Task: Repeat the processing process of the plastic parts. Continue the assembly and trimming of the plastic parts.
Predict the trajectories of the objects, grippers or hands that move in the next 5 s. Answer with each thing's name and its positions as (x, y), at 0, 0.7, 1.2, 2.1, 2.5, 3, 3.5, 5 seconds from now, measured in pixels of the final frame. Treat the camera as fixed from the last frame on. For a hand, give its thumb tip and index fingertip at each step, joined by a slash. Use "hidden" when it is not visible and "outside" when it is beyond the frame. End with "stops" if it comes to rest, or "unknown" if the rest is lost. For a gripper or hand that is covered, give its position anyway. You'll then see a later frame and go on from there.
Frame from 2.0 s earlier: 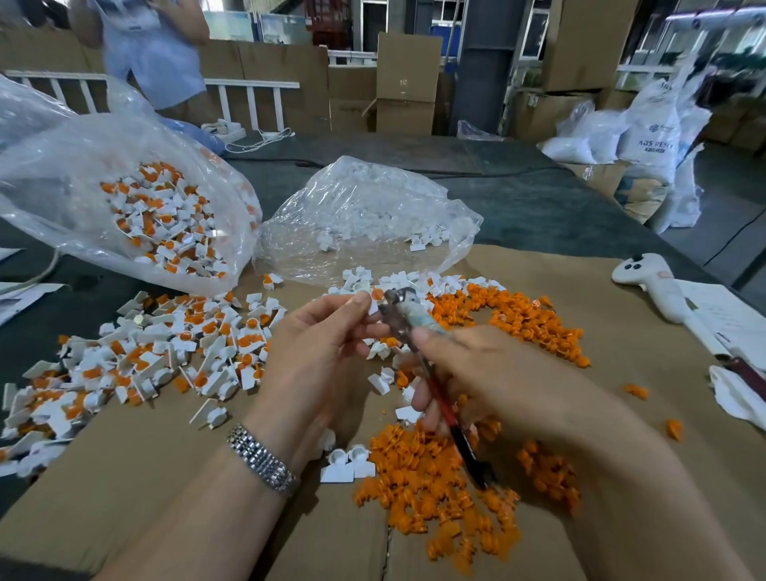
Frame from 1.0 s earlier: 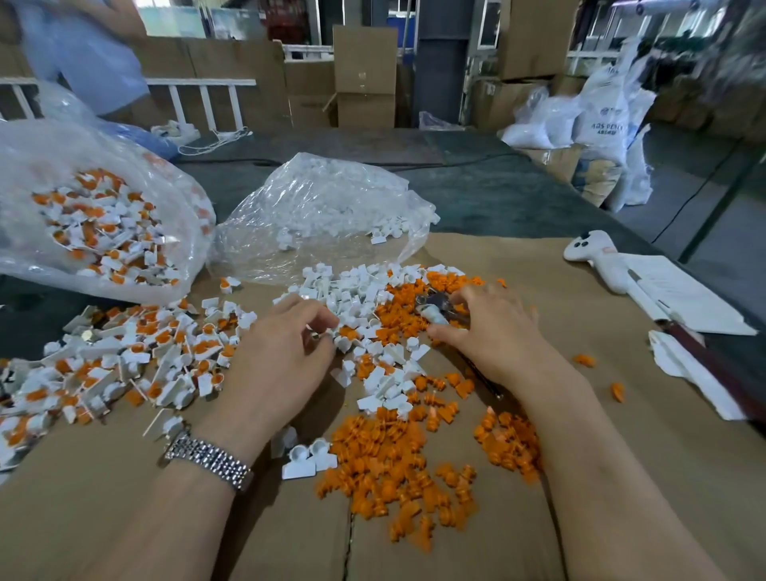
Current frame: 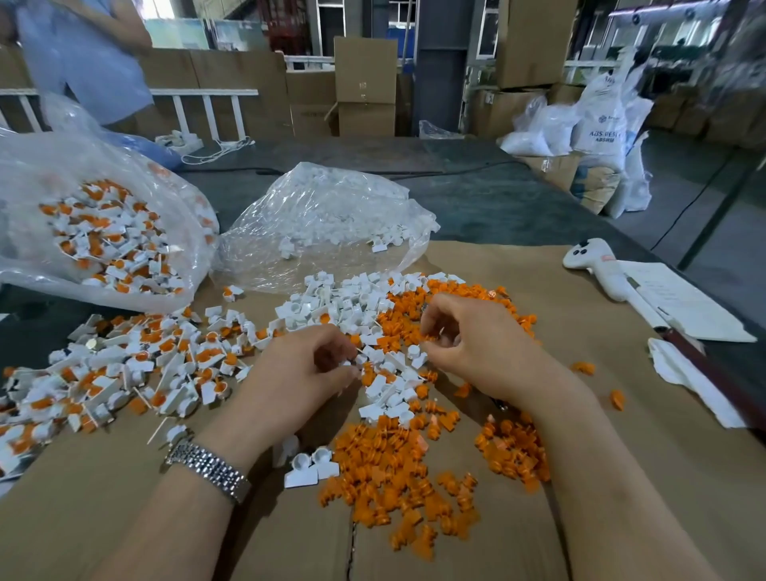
pliers with taped red handle: (529, 353) (529, 353) (529, 353) (529, 353) (529, 353) (529, 353) (456, 332) (364, 336)
white plastic part: (351, 361) (367, 336) (363, 329) (363, 327) (359, 327) (358, 330) (352, 329) (331, 308)
orange plastic plug: hidden (378, 323) (376, 321) (373, 329) (371, 331) (363, 327) (355, 322) hidden
left hand: (359, 365)/(357, 358) (364, 343)/(374, 325) (357, 338)/(373, 323) (365, 336)/(366, 332) (368, 340)/(362, 333) (358, 335)/(351, 329) (352, 327)/(347, 323) (330, 309)/(323, 307)
right hand: (425, 342)/(420, 331) (388, 324)/(384, 319) (377, 335)/(371, 314) (371, 340)/(374, 317) (369, 344)/(370, 322) (377, 328)/(396, 299) (447, 346)/(477, 332) (345, 342)/(375, 372)

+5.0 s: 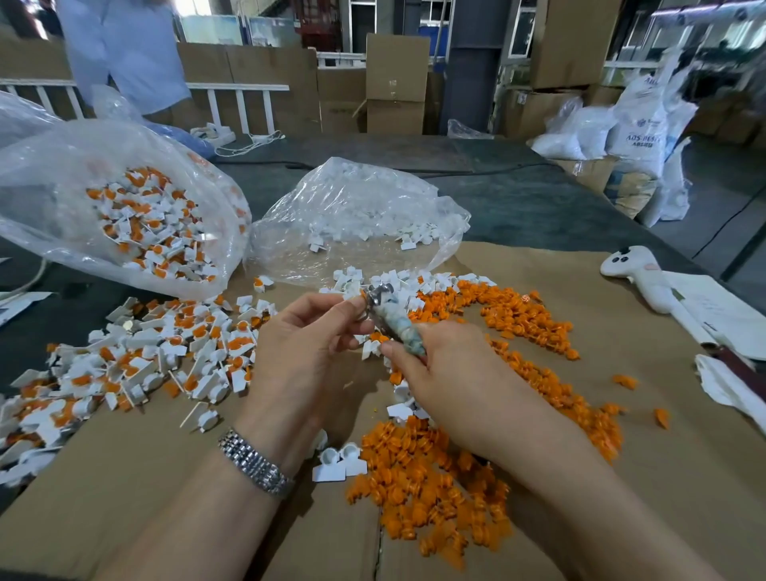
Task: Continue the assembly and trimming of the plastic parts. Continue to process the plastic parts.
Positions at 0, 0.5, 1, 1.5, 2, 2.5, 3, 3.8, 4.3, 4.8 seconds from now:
pliers with taped red handle: (407, 333) (423, 330) (478, 328) (556, 376) stops
white plastic part: (365, 303) (362, 298) (374, 307) (386, 339) (388, 340) hidden hidden hidden hidden hidden
orange plastic plug: hidden (369, 290) (382, 313) hidden hidden hidden hidden hidden hidden hidden
white plastic part: hidden hidden hidden hidden hidden hidden (395, 354) (401, 344) stops
left hand: (365, 304)/(357, 302) (356, 285)/(360, 290) (375, 301)/(378, 304) (385, 323)/(390, 331) (388, 324)/(390, 332) (325, 322)/(330, 306) (393, 348)/(397, 345) (403, 330)/(399, 344) (402, 330)/(402, 332) (402, 330)/(400, 326)
right hand: (378, 339)/(408, 371) (407, 320)/(408, 364) (451, 342)/(480, 324) (404, 337)/(394, 326) (404, 340)/(392, 333) (456, 383)/(461, 374) (443, 351)/(440, 350) (412, 336)/(416, 337) (418, 345)/(415, 319) (412, 341)/(406, 316)

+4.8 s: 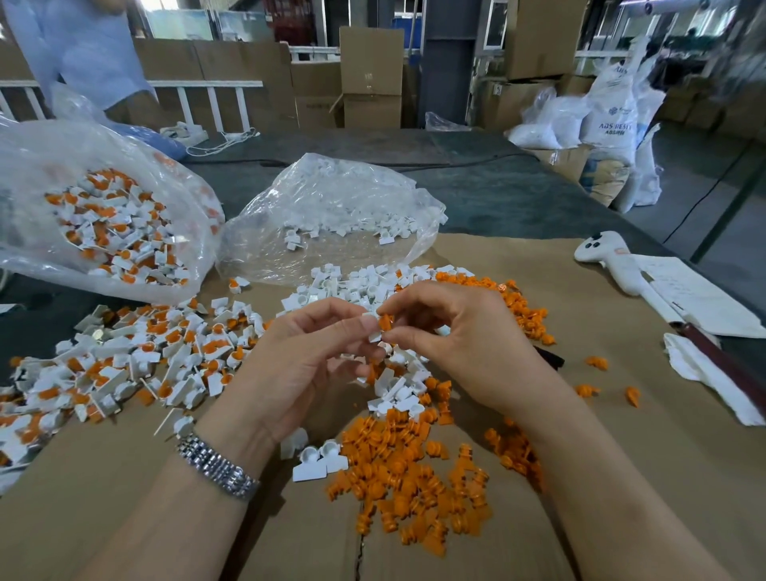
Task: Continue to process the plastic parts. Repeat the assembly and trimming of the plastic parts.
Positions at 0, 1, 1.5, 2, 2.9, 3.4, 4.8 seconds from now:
pliers with taped red handle: (547, 357) (455, 329) (447, 301) (400, 326) (446, 294) (457, 318) (554, 354)
white plastic part: (376, 334) (364, 320) (344, 301) (342, 303) hidden hidden hidden
orange plastic plug: (385, 322) (370, 317) (350, 295) hidden hidden hidden hidden
left hand: (376, 324)/(374, 321) (368, 321)/(358, 310) (348, 299)/(339, 297) (345, 298)/(336, 296) (274, 287)/(286, 285) (360, 346)/(359, 340) (357, 326)/(367, 303)
right hand: (387, 335)/(381, 310) (442, 349)/(479, 337) (427, 312)/(433, 336) (377, 338)/(408, 364) (419, 299)/(437, 314) (431, 329)/(471, 308) (426, 282)/(417, 265)

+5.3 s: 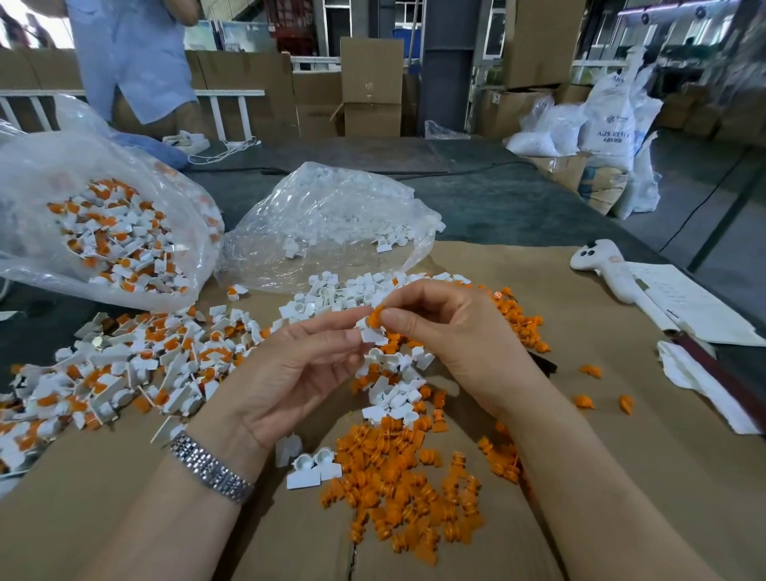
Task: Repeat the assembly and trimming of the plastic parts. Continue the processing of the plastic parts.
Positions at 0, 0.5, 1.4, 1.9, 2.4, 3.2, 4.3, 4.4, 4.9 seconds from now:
pliers with taped red handle: (539, 362) (539, 362) (539, 362) (450, 327) (442, 292) (378, 337) (456, 323) (455, 324) (526, 350)
white plastic part: (370, 332) (359, 320) (364, 326) (352, 322) (342, 310) (336, 310) hidden hidden hidden
orange plastic plug: (375, 317) (370, 311) (372, 321) (356, 316) (345, 302) hidden hidden hidden hidden
left hand: (360, 342)/(375, 316) (356, 327)/(369, 309) (367, 316)/(363, 322) (353, 323)/(345, 318) (343, 305)/(341, 305) (334, 310)/(332, 314) (343, 344)/(339, 338) (346, 345)/(347, 339) (351, 339)/(354, 333)
right hand: (386, 316)/(381, 311) (372, 320)/(374, 312) (376, 332)/(370, 305) (428, 331)/(461, 308) (439, 310)/(439, 325) (364, 347)/(389, 373) (432, 332)/(468, 320) (429, 334)/(465, 319) (429, 344)/(424, 336)

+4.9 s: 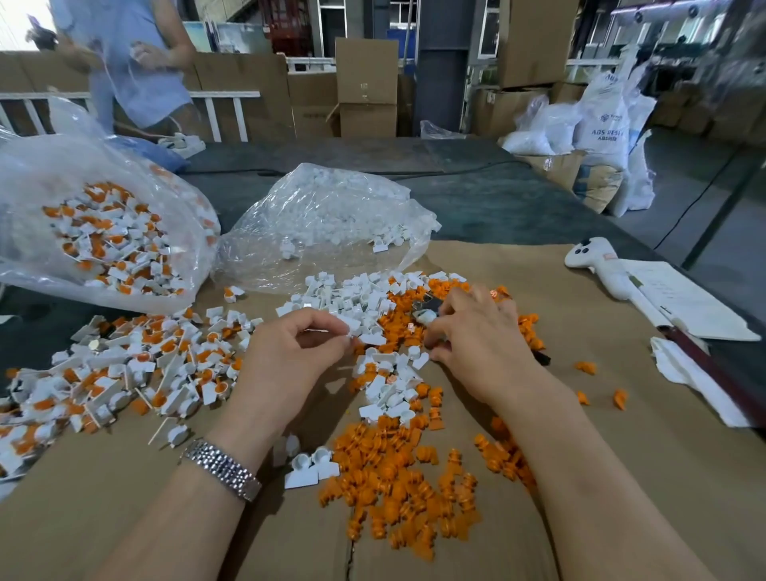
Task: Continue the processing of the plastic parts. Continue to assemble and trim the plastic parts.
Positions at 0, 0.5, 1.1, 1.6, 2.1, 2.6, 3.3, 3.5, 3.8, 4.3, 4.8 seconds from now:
pliers with taped red handle: (429, 313) (429, 313) (429, 313) (429, 313) (429, 313) (429, 313) (429, 313) (429, 313) (449, 325) (455, 302) (398, 330)
white plastic part: (353, 339) (367, 337) (367, 340) (368, 335) (364, 331) (363, 330) (361, 325) (359, 328) (355, 326) (340, 312) (328, 301)
orange plastic plug: hidden hidden (381, 332) (375, 333) (377, 325) (375, 324) (373, 329) (371, 333) (363, 326) (346, 311) (335, 297)
left hand: (348, 339)/(350, 333) (368, 349)/(361, 326) (379, 350)/(360, 333) (362, 341)/(364, 323) (370, 343)/(374, 321) (365, 337)/(364, 326) (368, 338)/(362, 332) (365, 341)/(358, 335) (358, 333)/(352, 321) (341, 317)/(336, 310) (329, 304)/(323, 298)
right hand: (425, 343)/(420, 336) (427, 332)/(422, 329) (391, 326)/(378, 320) (383, 330)/(375, 325) (379, 334)/(368, 314) (377, 333)/(373, 310) (373, 337)/(368, 314) (371, 343)/(366, 320) (431, 336)/(470, 313) (446, 311)/(456, 309) (382, 346)/(406, 367)

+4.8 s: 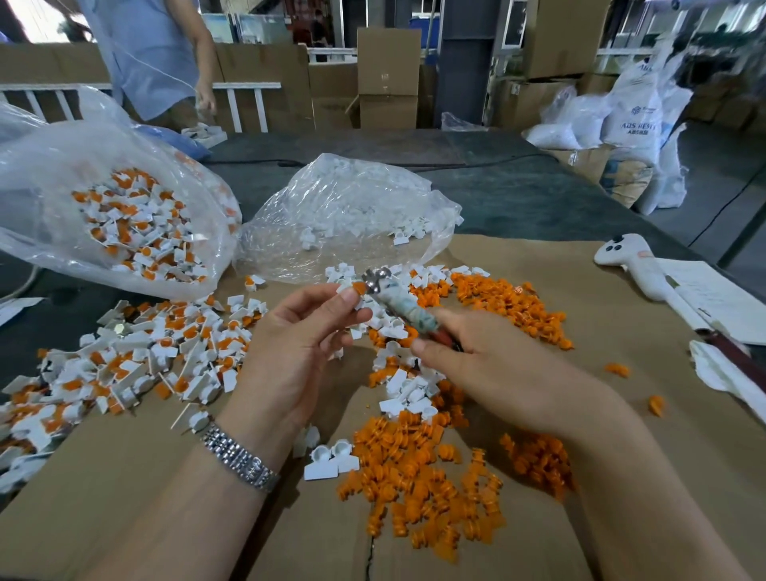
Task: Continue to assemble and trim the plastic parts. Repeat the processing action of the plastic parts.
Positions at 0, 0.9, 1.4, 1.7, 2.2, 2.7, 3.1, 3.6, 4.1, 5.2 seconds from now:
pliers with taped red handle: (427, 323) (415, 333) (484, 286) (496, 315) (565, 338) stops
white plastic part: (352, 291) (360, 306) (352, 314) hidden hidden hidden hidden hidden hidden hidden
orange plastic plug: (359, 287) (358, 304) (357, 312) hidden hidden hidden hidden hidden hidden hidden
white plastic part: hidden hidden hidden hidden hidden (395, 354) (386, 331) (386, 324) (396, 329) (382, 314)
orange plastic plug: hidden hidden hidden hidden hidden hidden (424, 305) (403, 320) (401, 316) (394, 308)
left hand: (353, 295)/(347, 288) (358, 306)/(351, 301) (342, 302)/(348, 295) (272, 302)/(278, 305) (304, 323)/(315, 317) (410, 355)/(415, 339) (397, 329)/(395, 334) (384, 330)/(386, 320) (396, 335)/(399, 314) (382, 323)/(386, 305)
right hand: (407, 339)/(431, 362) (397, 337)/(416, 356) (458, 288)/(467, 293) (467, 325)/(504, 305) (446, 325)/(447, 315) (448, 310)/(446, 299) (431, 304)/(426, 295) (411, 322)/(399, 310) (411, 312)/(405, 308) (393, 320)/(390, 301)

